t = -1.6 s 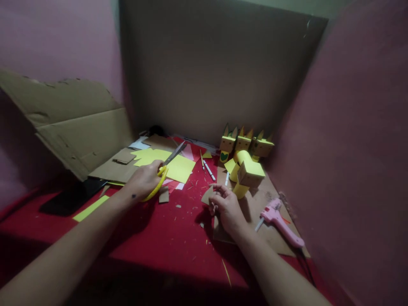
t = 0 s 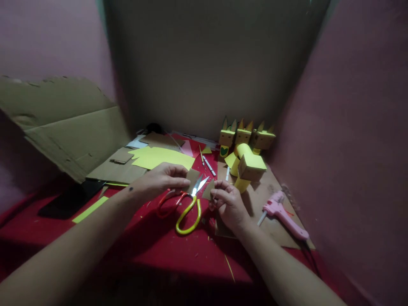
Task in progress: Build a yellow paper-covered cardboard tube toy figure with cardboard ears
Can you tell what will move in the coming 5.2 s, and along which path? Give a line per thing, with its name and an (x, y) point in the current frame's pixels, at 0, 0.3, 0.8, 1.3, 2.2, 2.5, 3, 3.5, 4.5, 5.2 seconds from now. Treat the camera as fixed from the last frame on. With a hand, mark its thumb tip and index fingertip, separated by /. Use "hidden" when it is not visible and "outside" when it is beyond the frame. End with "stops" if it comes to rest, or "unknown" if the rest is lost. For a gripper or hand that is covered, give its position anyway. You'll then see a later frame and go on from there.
triangular cardboard ear piece: (208, 191) (210, 189) (207, 189) (210, 185) (213, 187) (210, 190) (212, 186) (208, 190) (210, 186) (213, 184)
small rectangular cardboard piece: (193, 178) (202, 181) (205, 184) (201, 178) (199, 183) (206, 177) (204, 177) (200, 188) (202, 187) (200, 176)
left hand: (194, 184)/(192, 187) (204, 186)/(197, 188) (205, 189)/(203, 190) (198, 182)/(202, 182) (194, 182)/(200, 180) (190, 188)/(205, 178) (190, 182)/(199, 168) (198, 183)/(199, 184) (201, 188)/(199, 191) (191, 178)/(194, 178)

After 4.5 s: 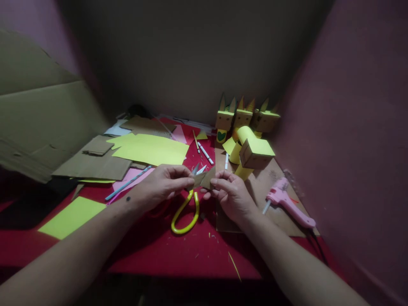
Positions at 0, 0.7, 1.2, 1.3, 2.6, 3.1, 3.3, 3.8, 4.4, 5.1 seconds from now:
triangular cardboard ear piece: (208, 178) (211, 176) (205, 177) (205, 177) (206, 182) (206, 183) (205, 180) (207, 178) (206, 174) (202, 186)
small rectangular cardboard piece: (198, 179) (195, 168) (202, 175) (203, 176) (204, 182) (204, 183) (204, 180) (205, 178) (203, 174) (197, 183)
left hand: (197, 181)/(194, 185) (184, 171)/(188, 171) (202, 181)/(198, 181) (203, 183)/(199, 181) (203, 186)/(203, 178) (204, 188)/(203, 181) (205, 190)/(206, 181) (204, 189)/(205, 185) (205, 187)/(203, 184) (197, 182)/(194, 189)
right hand: (209, 180)/(218, 179) (211, 185)/(217, 179) (204, 183)/(212, 180) (204, 182)/(212, 178) (203, 186)/(207, 171) (203, 188)/(206, 171) (201, 188)/(208, 171) (204, 187)/(207, 181) (204, 184)/(203, 172) (204, 188)/(208, 187)

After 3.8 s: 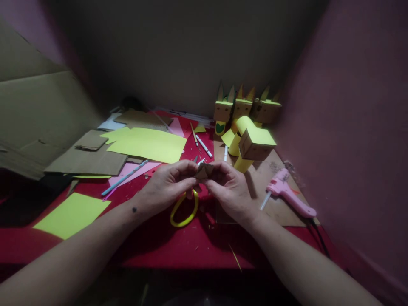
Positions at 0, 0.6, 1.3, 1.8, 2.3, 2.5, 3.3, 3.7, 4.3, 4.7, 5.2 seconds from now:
triangular cardboard ear piece: (205, 171) (204, 167) (200, 179) (198, 182) (222, 189) (236, 197) (233, 190) (233, 199) (226, 196) (223, 194) (223, 192)
small rectangular cardboard piece: (203, 171) (201, 167) (194, 175) (197, 178) (220, 188) (235, 196) (232, 189) (232, 197) (225, 195) (223, 192) (223, 191)
left hand: (202, 182)/(203, 178) (203, 179)/(201, 177) (195, 174)/(192, 182) (199, 172)/(194, 182) (224, 197)/(223, 197) (231, 200)/(231, 204) (229, 196)/(231, 198) (236, 208)/(231, 211) (227, 199)/(212, 199) (222, 195)/(208, 192) (225, 194)/(208, 194)
right hand: (202, 180)/(205, 173) (201, 177)/(200, 164) (202, 181)/(206, 179) (197, 182)/(209, 179) (223, 195)/(223, 191) (236, 201)/(239, 200) (235, 197)/(237, 196) (235, 211)/(238, 194) (225, 192)/(229, 188) (229, 197)/(225, 181) (226, 192)/(217, 186)

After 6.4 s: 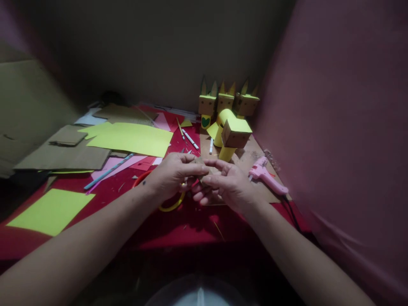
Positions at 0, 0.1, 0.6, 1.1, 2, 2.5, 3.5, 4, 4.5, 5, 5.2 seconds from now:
triangular cardboard ear piece: (201, 165) (202, 174) (202, 179) (200, 162) (211, 163) (208, 160) (201, 158) (202, 160) (204, 157) (200, 158) (200, 156)
small rectangular cardboard piece: (200, 164) (201, 173) (200, 179) (199, 161) (210, 163) (206, 160) (200, 158) (201, 160) (203, 157) (199, 159) (199, 157)
left hand: (210, 170)/(200, 176) (209, 168)/(198, 175) (206, 166)/(198, 172) (208, 167)/(204, 166) (211, 170)/(211, 169) (208, 166)/(208, 164) (200, 156)/(202, 155) (201, 159)/(202, 157) (201, 161)/(203, 157) (201, 167)/(203, 148) (199, 163)/(204, 153)
right hand: (202, 179)/(200, 164) (203, 176)/(199, 168) (197, 173)/(200, 176) (200, 170)/(205, 172) (209, 169)/(213, 163) (209, 161)/(212, 161) (199, 157)/(201, 157) (200, 158)/(201, 158) (201, 157)/(205, 158) (202, 162)/(201, 161) (200, 161)/(202, 158)

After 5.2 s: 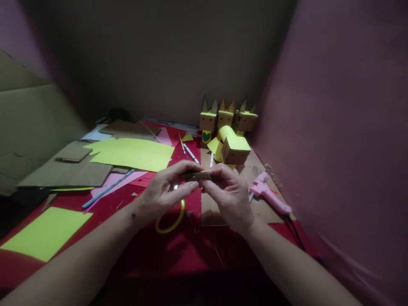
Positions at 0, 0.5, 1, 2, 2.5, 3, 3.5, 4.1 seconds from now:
triangular cardboard ear piece: (201, 176) (194, 176) (196, 175) (201, 176) (199, 171) (210, 172) (210, 172) (199, 173)
small rectangular cardboard piece: (200, 177) (193, 177) (194, 176) (200, 176) (198, 171) (209, 173) (208, 172) (197, 174)
left hand: (199, 183)/(205, 172) (203, 185)/(203, 168) (204, 187)/(200, 165) (203, 176)/(204, 173) (199, 177)/(204, 167) (197, 182)/(212, 173) (198, 181)/(212, 174) (203, 184)/(202, 168)
right hand: (201, 180)/(202, 178) (200, 174)/(202, 174) (202, 173)/(205, 174) (203, 177)/(202, 175) (200, 174)/(204, 173) (204, 175)/(203, 176) (203, 177)/(203, 176) (207, 172)/(209, 173)

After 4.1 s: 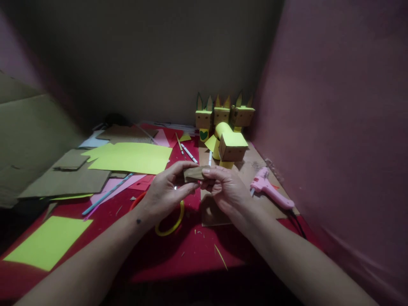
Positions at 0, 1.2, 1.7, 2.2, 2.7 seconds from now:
right hand: (202, 173)/(205, 173) (199, 176)/(202, 173) (198, 177)/(202, 176) (197, 177)/(202, 174) (198, 182)/(196, 176)

